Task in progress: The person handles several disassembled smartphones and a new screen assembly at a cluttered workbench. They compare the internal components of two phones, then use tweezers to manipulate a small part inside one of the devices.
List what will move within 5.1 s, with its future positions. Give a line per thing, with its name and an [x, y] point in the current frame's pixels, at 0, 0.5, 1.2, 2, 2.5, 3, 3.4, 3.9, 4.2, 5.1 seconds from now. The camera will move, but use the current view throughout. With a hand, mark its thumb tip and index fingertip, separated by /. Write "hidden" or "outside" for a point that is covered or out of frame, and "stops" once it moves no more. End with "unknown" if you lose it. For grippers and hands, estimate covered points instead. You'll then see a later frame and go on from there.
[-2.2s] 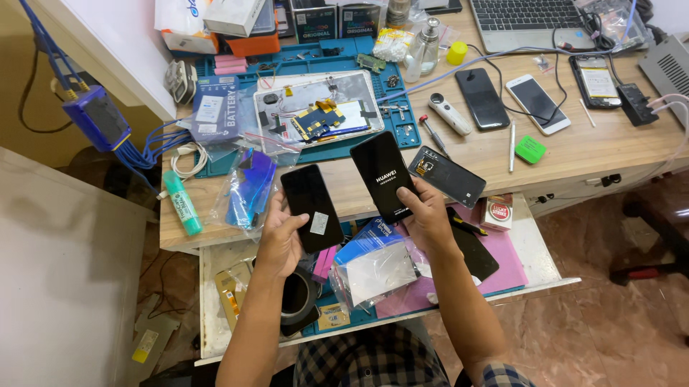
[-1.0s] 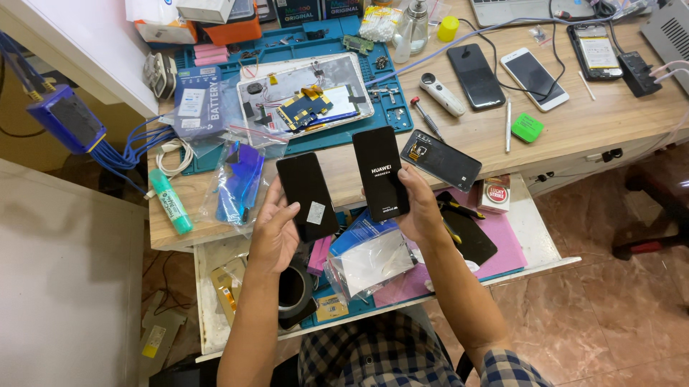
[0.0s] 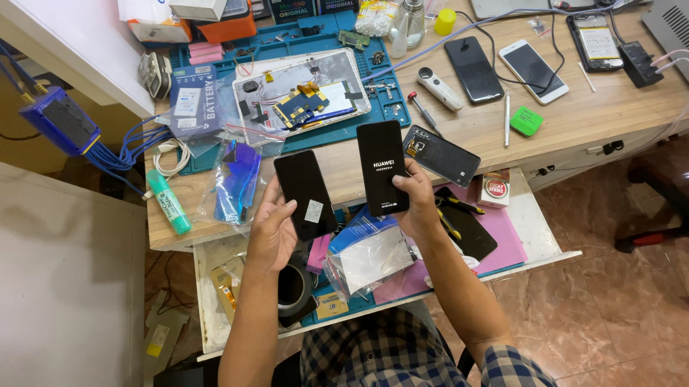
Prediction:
blue-edged phone with screen sticker and orange flex cable: [305, 196] [305, 192] [306, 195] [297, 203] [265, 210] [276, 214] [278, 214] [280, 215] [282, 217] [287, 217]
black Huawei phone with exposed battery: [383, 169] [381, 169] [379, 166] [376, 168] [353, 175] [348, 187] stops
left hand: [291, 209]/[280, 177] [301, 219]/[280, 178] [299, 230]/[282, 179] [292, 216]/[288, 184] [231, 204]/[288, 178] [233, 203]/[294, 177] [236, 202]/[297, 182] [247, 205]/[296, 189] [250, 214]/[293, 189] [257, 218]/[295, 191]
right hand: [391, 183]/[393, 172] [403, 165]/[387, 168] [381, 185]/[387, 168] [381, 195]/[385, 171] [373, 192]/[365, 183] [360, 197]/[347, 197] [360, 199]/[347, 199] [356, 207]/[345, 196] stops

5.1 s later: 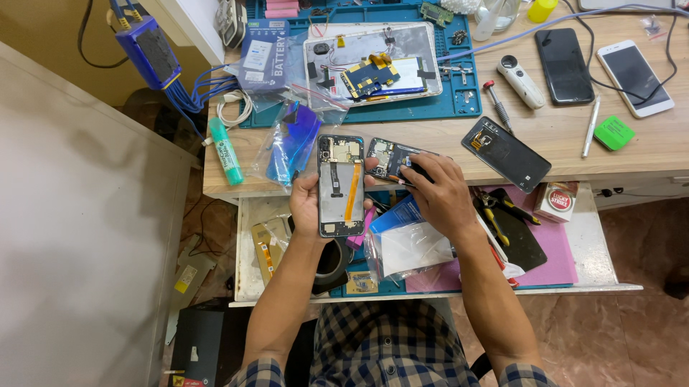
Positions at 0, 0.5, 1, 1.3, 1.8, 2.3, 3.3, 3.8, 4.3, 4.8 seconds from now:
left hand: [312, 181]/[354, 161] [315, 183]/[358, 161] [316, 183]/[358, 166] [315, 180]/[359, 163] [318, 180]/[355, 164] [319, 179]/[361, 166] stops
right hand: [411, 190]/[403, 178] [411, 191]/[402, 177] [410, 191]/[402, 177] [411, 191]/[402, 176] [410, 191]/[401, 175] [411, 191]/[401, 177] [410, 191]/[402, 178] [412, 191]/[402, 177] [408, 194]/[402, 176] [418, 180]/[414, 164]

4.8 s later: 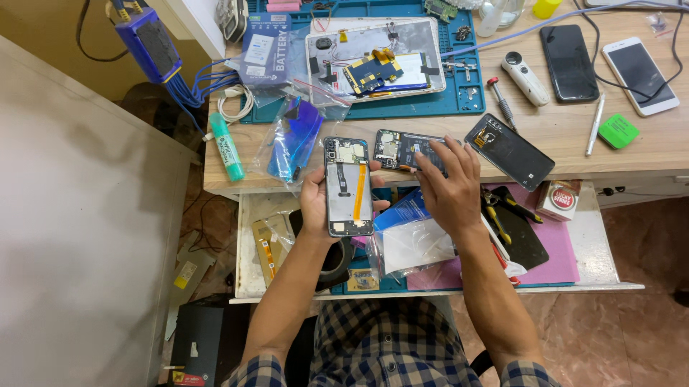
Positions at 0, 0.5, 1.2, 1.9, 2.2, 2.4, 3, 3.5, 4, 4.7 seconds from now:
blue-edged phone with screen sticker and orange flex cable: [348, 186] [362, 182] [366, 178] [366, 180] [367, 182] stops
left hand: [323, 173]/[366, 164] [352, 174]/[365, 163] [373, 180]/[359, 164] [373, 181]/[361, 164] [374, 182]/[362, 166] stops
right hand: [421, 178]/[417, 161] [371, 211]/[364, 182] [386, 184]/[385, 177] [389, 185]/[388, 176] [390, 187]/[389, 177] [391, 185]/[388, 175] [391, 190]/[391, 181] [392, 188]/[394, 179] [392, 191]/[397, 185] [389, 188]/[393, 185]

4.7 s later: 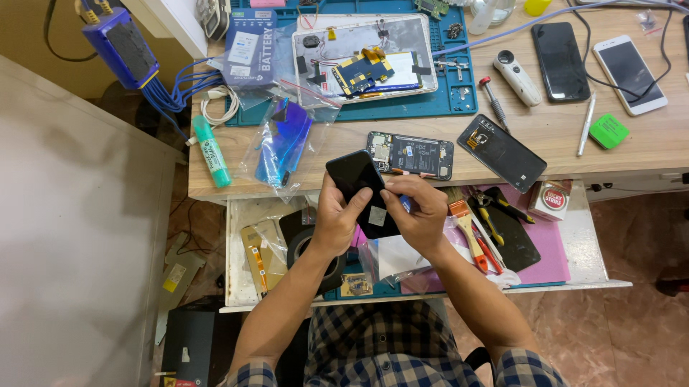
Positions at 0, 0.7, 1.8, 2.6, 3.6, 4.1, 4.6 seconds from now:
blue-edged phone with screen sticker and orange flex cable: [364, 193] [363, 195] [364, 203] [367, 204] [368, 205] [368, 205] [340, 187]
left hand: [370, 194]/[358, 177] [369, 194]/[358, 177] [372, 202]/[359, 182] [375, 203]/[364, 183] [375, 204]/[366, 185] [376, 204]/[367, 184] [340, 182]/[327, 166]
right hand: [382, 195]/[386, 193] [383, 195]/[387, 193] [388, 212]/[385, 205] [389, 209]/[387, 207] [390, 209]/[389, 206] [391, 209]/[388, 207] [406, 194]/[409, 150]

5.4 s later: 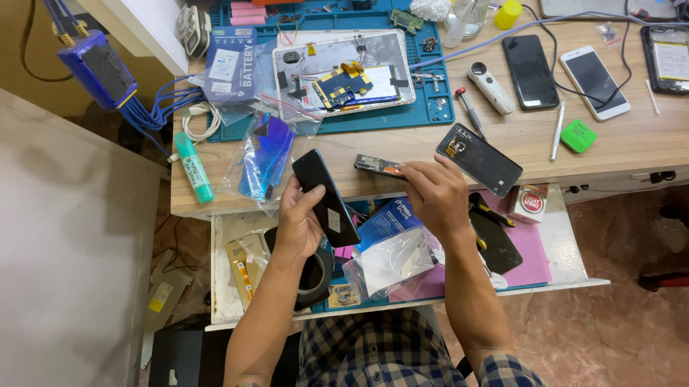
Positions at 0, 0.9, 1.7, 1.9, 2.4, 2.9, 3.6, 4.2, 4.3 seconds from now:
blue-edged phone with screen sticker and orange flex cable: [325, 199] [328, 196] [329, 197] [330, 197] [325, 200] [307, 207] [320, 205] [322, 212] [318, 225]
black Huawei phone with exposed battery: [395, 170] [406, 162] [406, 161] [406, 162] [411, 158] [378, 171] [378, 166] [386, 166] [385, 182]
left hand: [324, 193]/[314, 178] [325, 191]/[317, 176] [325, 193]/[316, 180] [325, 192]/[318, 180] [321, 193]/[315, 182] [282, 187]/[326, 167] [291, 184]/[328, 164] [298, 190]/[328, 170] [294, 203]/[326, 185]
right hand: [403, 185]/[400, 176] [429, 156]/[420, 162] [441, 153]/[423, 163] [432, 160]/[420, 166] [421, 174]/[428, 175] [388, 182]/[384, 180] [380, 191]/[377, 178] [380, 196]/[381, 181] [378, 209]/[379, 193]

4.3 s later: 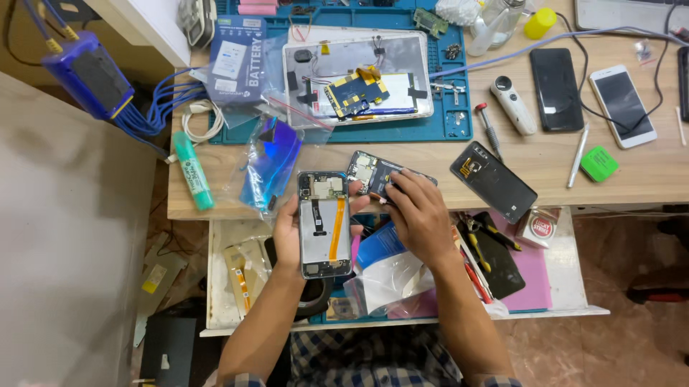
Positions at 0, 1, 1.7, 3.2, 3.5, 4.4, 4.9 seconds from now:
blue-edged phone with screen sticker and orange flex cable: [324, 224] [329, 223] [368, 238] [383, 216] [367, 158] [367, 159] [373, 154]
black Huawei phone with exposed battery: [391, 181] [411, 174] stops
left hand: [299, 200]/[332, 182] [302, 200]/[353, 183] [347, 219]/[395, 207] [355, 187]/[413, 177] [341, 130]/[379, 117] [341, 136]/[380, 125] [337, 145]/[358, 136]
right hand: [384, 207]/[385, 192] [377, 358]/[391, 360] [363, 343]/[367, 341] [353, 327]/[346, 318] [376, 329]/[364, 318] [386, 226]/[383, 150] [404, 201]/[396, 163]

